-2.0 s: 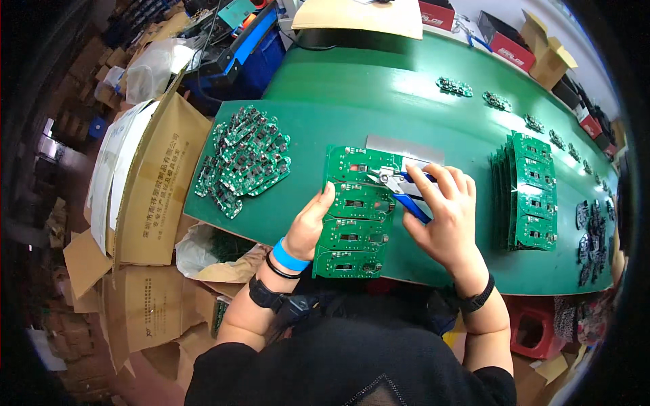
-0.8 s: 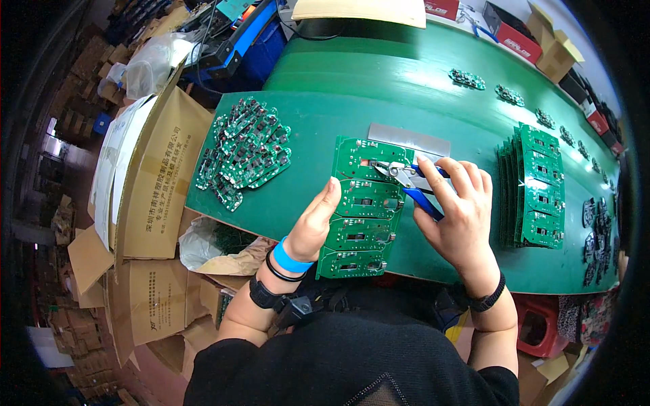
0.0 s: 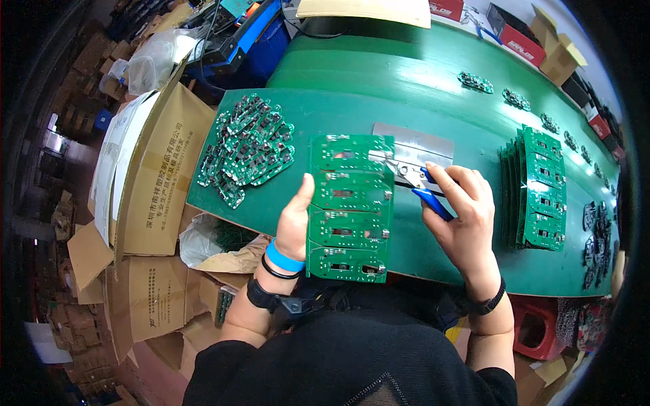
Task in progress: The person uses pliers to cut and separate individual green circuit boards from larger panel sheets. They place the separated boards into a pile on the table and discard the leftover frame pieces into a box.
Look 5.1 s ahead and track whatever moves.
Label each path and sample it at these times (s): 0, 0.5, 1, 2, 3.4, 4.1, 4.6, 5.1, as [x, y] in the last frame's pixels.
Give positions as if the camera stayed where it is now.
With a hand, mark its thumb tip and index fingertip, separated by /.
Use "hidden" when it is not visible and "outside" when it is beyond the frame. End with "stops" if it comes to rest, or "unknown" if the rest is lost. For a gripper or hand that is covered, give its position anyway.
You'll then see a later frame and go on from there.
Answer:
green circuit board panel: [350, 207] [342, 206] [353, 195] [361, 193] [344, 187] [352, 180] [350, 177] [340, 197]
blue-handled cutting pliers: [418, 183] [414, 194] [411, 200] [396, 196] [430, 195] [389, 214] [389, 213] [417, 192]
left hand: [309, 174]/[357, 172] [301, 171]/[354, 160] [305, 163]/[355, 157] [319, 162]/[358, 151] [292, 157]/[344, 148] [310, 147]/[347, 134] [308, 146]/[347, 135] [298, 160]/[348, 152]
right hand: [437, 204]/[436, 166] [423, 217]/[424, 177] [425, 225]/[428, 178] [417, 223]/[411, 177] [437, 218]/[444, 176] [412, 238]/[402, 192] [408, 236]/[400, 193] [426, 213]/[427, 176]

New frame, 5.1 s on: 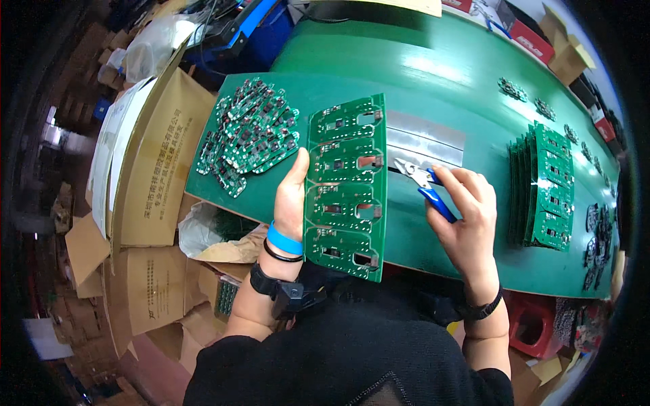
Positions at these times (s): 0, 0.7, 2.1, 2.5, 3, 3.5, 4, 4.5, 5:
green circuit board panel: [346, 186] [348, 160] [344, 148] [341, 166] [349, 190] [387, 221] [377, 217] [375, 172] [435, 125]
blue-handled cutting pliers: [427, 184] [430, 203] [389, 221] [438, 191] [423, 188] [453, 191] [453, 216] [466, 211] [466, 211]
left hand: [303, 147]/[355, 139] [297, 125]/[348, 119] [293, 114]/[344, 108] [291, 131]/[346, 124] [312, 150]/[369, 142] [353, 167]/[406, 171] [341, 164]/[400, 170] [359, 147]/[379, 119] [435, 120]/[447, 104]
right hand: [435, 206]/[438, 167] [442, 226]/[444, 178] [414, 244]/[402, 200] [446, 215]/[451, 176] [432, 212]/[437, 169] [430, 207]/[444, 183] [442, 235]/[460, 195] [419, 218]/[425, 215] [402, 226]/[397, 221]

